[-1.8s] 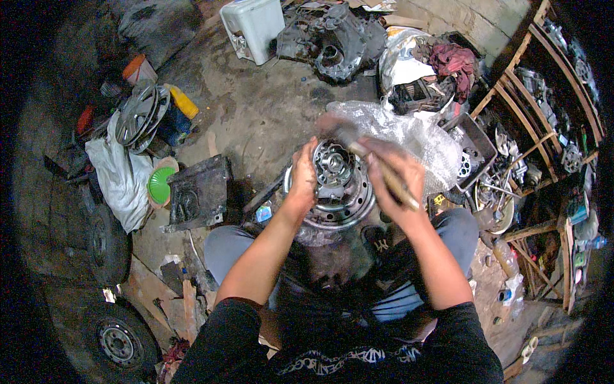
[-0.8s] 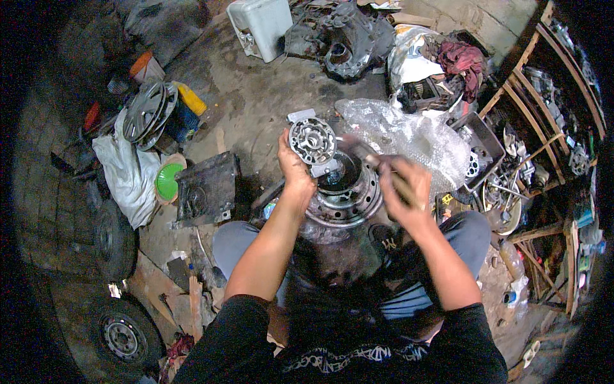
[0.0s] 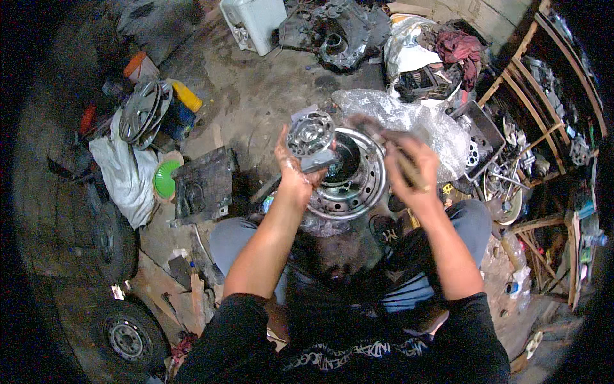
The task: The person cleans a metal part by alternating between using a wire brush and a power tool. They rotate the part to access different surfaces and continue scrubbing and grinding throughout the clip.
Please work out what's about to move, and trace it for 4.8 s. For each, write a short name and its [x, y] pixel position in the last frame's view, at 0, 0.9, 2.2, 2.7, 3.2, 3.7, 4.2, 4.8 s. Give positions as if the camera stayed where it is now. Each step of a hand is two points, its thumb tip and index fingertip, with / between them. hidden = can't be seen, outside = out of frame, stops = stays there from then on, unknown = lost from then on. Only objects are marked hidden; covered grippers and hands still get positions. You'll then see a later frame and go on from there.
round silver metal pump housing: [311, 137] [333, 154] [331, 160] [334, 164] [334, 164] [320, 146] [316, 142] [313, 148]
wooden-handled brush: [389, 148] [398, 151] [385, 170] [381, 174] [381, 179] [390, 172] [378, 179] [399, 157]
left hand: [285, 122]/[318, 117] [323, 122]/[348, 133] [323, 133]/[342, 149] [321, 133]/[344, 147] [326, 132]/[348, 142] [305, 114]/[329, 130] [296, 110]/[315, 124] [294, 119]/[323, 135]
right hand: [392, 153]/[388, 142] [394, 150]/[388, 135] [375, 183]/[363, 174] [371, 195]/[356, 181] [375, 185]/[367, 176] [383, 173]/[370, 162] [375, 176]/[366, 168] [387, 155]/[382, 140]

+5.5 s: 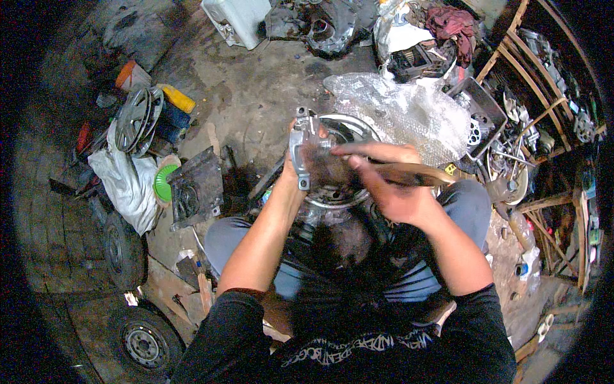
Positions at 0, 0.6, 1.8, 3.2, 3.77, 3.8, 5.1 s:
round silver metal pump housing: [305, 149] [315, 168] [304, 173] [306, 170] [306, 169] [306, 170] [300, 148]
wooden-handled brush: [379, 172] [394, 145] [375, 176] [372, 174] [388, 144] stops
left hand: [301, 117]/[329, 129] [321, 134]/[340, 155] [302, 130]/[333, 148] [312, 125]/[343, 131] [299, 124]/[332, 122] [297, 124]/[332, 121] [273, 116]/[282, 134]
right hand: [357, 158]/[346, 149] [372, 145]/[358, 134] [371, 183]/[348, 164] [365, 170]/[343, 155] [372, 145]/[367, 130] [375, 143]/[370, 130] [372, 138]/[373, 140]

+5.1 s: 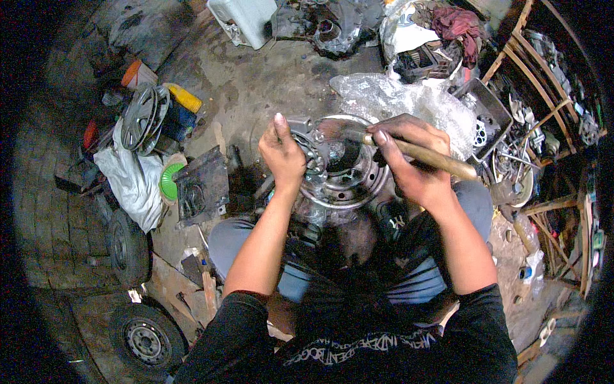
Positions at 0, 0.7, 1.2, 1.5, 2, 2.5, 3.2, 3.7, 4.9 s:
round silver metal pump housing: [307, 147] [308, 141] [310, 139] [312, 139] [314, 141] [325, 147] [330, 151] [333, 153] [328, 156]
wooden-handled brush: [395, 147] [378, 153] [364, 161] [372, 155] [350, 177] [362, 156] [377, 145] [397, 136] [360, 159]
left hand: [280, 115]/[289, 133] [281, 109]/[292, 129] [290, 109]/[290, 137] [291, 108]/[291, 138] [292, 109]/[291, 139] [311, 114]/[303, 137] [317, 115]/[303, 144] [315, 115]/[326, 132] [286, 116]/[337, 115]
right hand: [378, 139]/[380, 140] [361, 160]/[360, 154] [355, 162]/[350, 154] [355, 160]/[351, 153] [347, 182]/[344, 174] [358, 163]/[355, 150] [364, 147]/[366, 143] [381, 129]/[383, 133] [361, 145]/[353, 132]

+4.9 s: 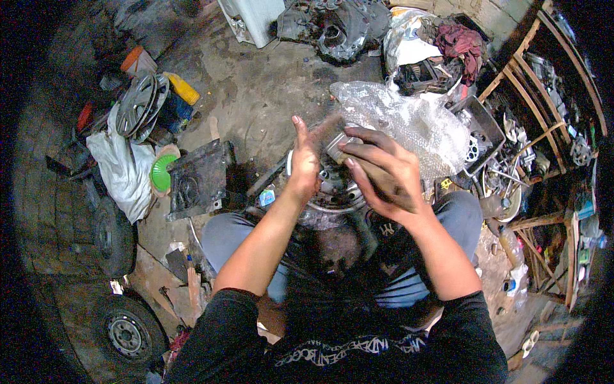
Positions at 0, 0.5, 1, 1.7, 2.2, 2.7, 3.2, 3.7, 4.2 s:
round silver metal pump housing: [328, 158] [329, 153] [326, 145] [311, 138] [297, 132] stops
wooden-handled brush: [363, 163] [395, 138] [360, 167] [361, 156] [373, 148] [344, 177] [371, 151] [330, 165] [366, 140]
left hand: [290, 115]/[339, 119] [281, 114]/[329, 121] [283, 112]/[320, 121] [269, 113]/[303, 111] [254, 113]/[284, 106] [254, 118]/[282, 107] [262, 134]/[290, 122] [278, 137]/[301, 125] [267, 132]/[288, 123]
right hand: [365, 150]/[359, 137] [381, 132]/[375, 122] [353, 164]/[349, 154] [357, 160]/[349, 146] [365, 155]/[354, 133] [349, 171]/[334, 154] [361, 144]/[352, 129] [345, 155]/[332, 143] [363, 133]/[367, 131]

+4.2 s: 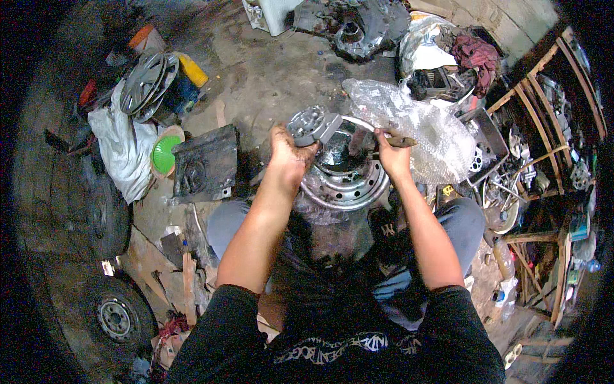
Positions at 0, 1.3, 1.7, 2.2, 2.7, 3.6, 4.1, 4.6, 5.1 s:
round silver metal pump housing: [312, 126] [338, 138] [349, 137] [321, 130] [330, 137] [339, 138] [335, 137] stops
wooden-handled brush: [381, 141] [382, 183] stops
plastic bottle of dark green liquid: hidden [403, 197] [408, 197] [469, 128] [410, 173] [400, 160] [408, 156] stops
left hand: [284, 123]/[305, 116] [321, 122]/[341, 138] [321, 122]/[342, 142] [300, 103]/[316, 123] [321, 110]/[326, 127] [334, 114]/[336, 124] [327, 115]/[324, 128] [325, 113]/[324, 127] [322, 113]/[325, 127]
right hand: [376, 133]/[379, 132] [392, 204]/[410, 211] [400, 186]/[416, 187] [468, 116]/[480, 110] [377, 161]/[384, 136] [376, 160]/[385, 144] [383, 154]/[392, 141] [383, 152]/[392, 141] [380, 150]/[390, 137]

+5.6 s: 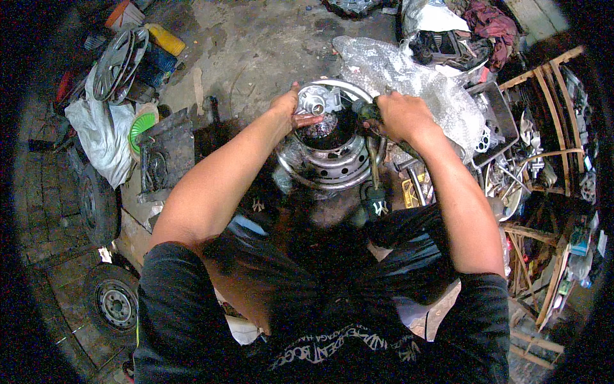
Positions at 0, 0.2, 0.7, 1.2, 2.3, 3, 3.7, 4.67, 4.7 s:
round silver metal pump housing: [317, 102] [316, 102] [320, 105] [319, 105] [325, 113] [314, 122] [316, 70] [323, 63] [323, 63]
plastic bottle of dark green liquid: [411, 132] [407, 131] [397, 127] [388, 129] [403, 121] [406, 123] [428, 128] [424, 112] [424, 112]
left hand: [298, 82]/[310, 93] [294, 84]/[309, 95] [301, 88]/[311, 99] [306, 85]/[308, 101] [303, 86]/[308, 106] [305, 103]/[297, 119] [309, 78]/[288, 76] [309, 70]/[304, 69] [309, 69]/[304, 69]
right hand: [373, 124]/[387, 110] [366, 127]/[384, 114] [368, 119]/[370, 112] [361, 123]/[363, 115] [368, 114]/[386, 96] [373, 114]/[387, 96] [384, 122]/[397, 103] [387, 88]/[385, 88] [386, 89]/[385, 88]

